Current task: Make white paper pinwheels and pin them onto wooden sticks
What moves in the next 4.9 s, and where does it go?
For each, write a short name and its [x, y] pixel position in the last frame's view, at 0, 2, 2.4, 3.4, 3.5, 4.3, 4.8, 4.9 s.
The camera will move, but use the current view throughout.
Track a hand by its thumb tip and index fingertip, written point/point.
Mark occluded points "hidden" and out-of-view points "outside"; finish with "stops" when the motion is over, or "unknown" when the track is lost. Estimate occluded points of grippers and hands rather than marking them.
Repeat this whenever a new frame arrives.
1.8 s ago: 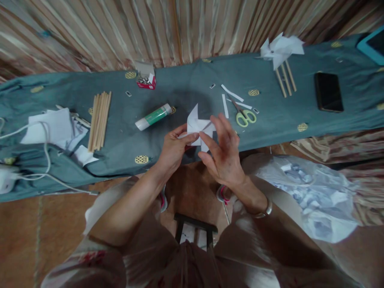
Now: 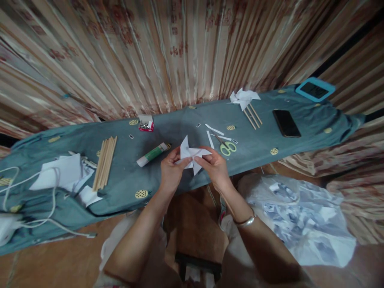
white paper pinwheel: [193, 157] [128, 142] [137, 144] [169, 150] [168, 149] [193, 152] [205, 152] [205, 153]
small metal thumbtack: hidden hidden hidden hidden hidden [195, 159] [206, 157] [206, 157]
left hand: [194, 158]/[188, 149] [132, 143]/[127, 138] [140, 145]/[135, 143] [169, 152]/[163, 145] [169, 152]/[163, 145] [193, 155]/[187, 147] [206, 155]/[199, 147] [206, 155]/[200, 147]
right hand: [195, 157]/[199, 149] [137, 132]/[136, 124] [181, 145]/[179, 146] [190, 159]/[187, 163] [191, 159]/[187, 163] [200, 164]/[193, 162] [209, 157]/[209, 160] [209, 158]/[209, 160]

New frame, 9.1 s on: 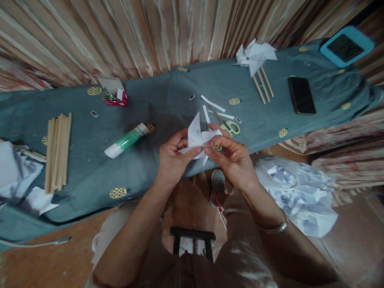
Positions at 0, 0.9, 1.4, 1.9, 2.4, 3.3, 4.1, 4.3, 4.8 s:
white paper pinwheel: [200, 141] [197, 141] [194, 137] [183, 134] [183, 133] [188, 137] [188, 138] [188, 138] [181, 134]
small metal thumbtack: [203, 147] [199, 146] [206, 142] [196, 145] [187, 149] [193, 143] [194, 143] [193, 143] [206, 135]
left hand: [206, 149]/[197, 132] [199, 147]/[192, 133] [192, 142]/[185, 131] [182, 140]/[174, 128] [184, 140]/[176, 128] [191, 142]/[182, 129] [193, 145]/[184, 129] [192, 144]/[183, 129] [183, 139]/[175, 130]
right hand: [204, 149]/[206, 151] [199, 147]/[201, 148] [207, 142]/[209, 143] [205, 145]/[203, 146] [191, 153]/[188, 151] [195, 145]/[194, 148] [195, 146]/[195, 148] [196, 145]/[195, 149] [209, 136]/[207, 138]

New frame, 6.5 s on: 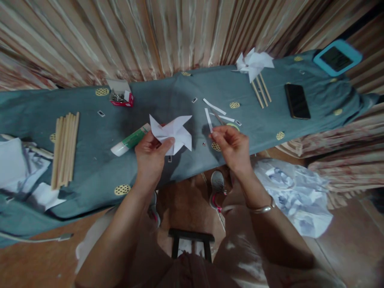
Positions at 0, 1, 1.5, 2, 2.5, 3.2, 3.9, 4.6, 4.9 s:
white paper pinwheel: [172, 134] [174, 138] [173, 137] [176, 138] [187, 142] [191, 146] stops
small metal thumbtack: [204, 143] [194, 151] [197, 151] [197, 153] [193, 151] stops
left hand: [176, 138]/[171, 132] [178, 142]/[172, 136] [177, 142]/[171, 135] [180, 144]/[174, 135] [191, 147]/[184, 138] [195, 150]/[189, 139] stops
right hand: [210, 136]/[209, 136] [197, 152]/[194, 154] [201, 153]/[196, 153] [199, 155]/[197, 159] [197, 152]/[198, 154] stops

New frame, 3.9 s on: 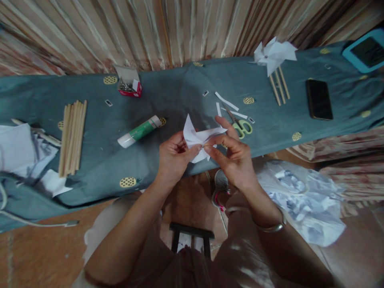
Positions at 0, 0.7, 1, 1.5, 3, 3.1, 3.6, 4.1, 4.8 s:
left hand: [205, 147]/[198, 135] [205, 147]/[199, 136] [205, 147]/[199, 135] [205, 143]/[199, 133] [203, 147]/[199, 144] stops
right hand: [206, 148]/[206, 149] [205, 147]/[206, 150] [204, 146]/[205, 149] [202, 144]/[203, 148] [201, 148]/[206, 146] [201, 149]/[206, 146] [202, 148]/[206, 153] [201, 149]/[202, 151] [199, 148]/[197, 149]

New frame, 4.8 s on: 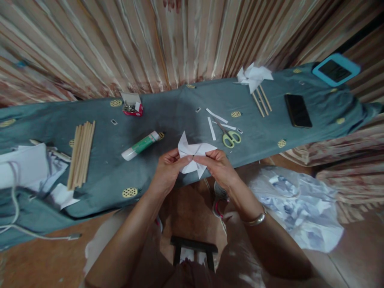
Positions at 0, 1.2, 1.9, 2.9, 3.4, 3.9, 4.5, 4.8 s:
white paper pinwheel: [194, 155] [186, 150] [179, 150] [182, 157] [184, 157] [187, 158] [198, 159] [204, 168]
small metal thumbtack: [193, 158] [185, 152] [179, 152] [182, 157] [185, 157] [187, 158] [198, 160] [206, 169]
wooden stick: hidden hidden hidden hidden hidden hidden [94, 150] [182, 203]
left hand: [197, 157]/[192, 154] [189, 153]/[183, 148] [181, 152]/[177, 147] [150, 146]/[151, 142] [91, 145]/[89, 142] [90, 142]/[87, 141] [99, 147]/[100, 144] [181, 194]/[182, 194]
right hand: [191, 158]/[191, 159] [184, 152]/[187, 153] [178, 152]/[179, 152] [181, 159]/[183, 158] [185, 158]/[185, 157] [187, 160]/[190, 160] [199, 162]/[201, 162] [208, 171]/[208, 170]

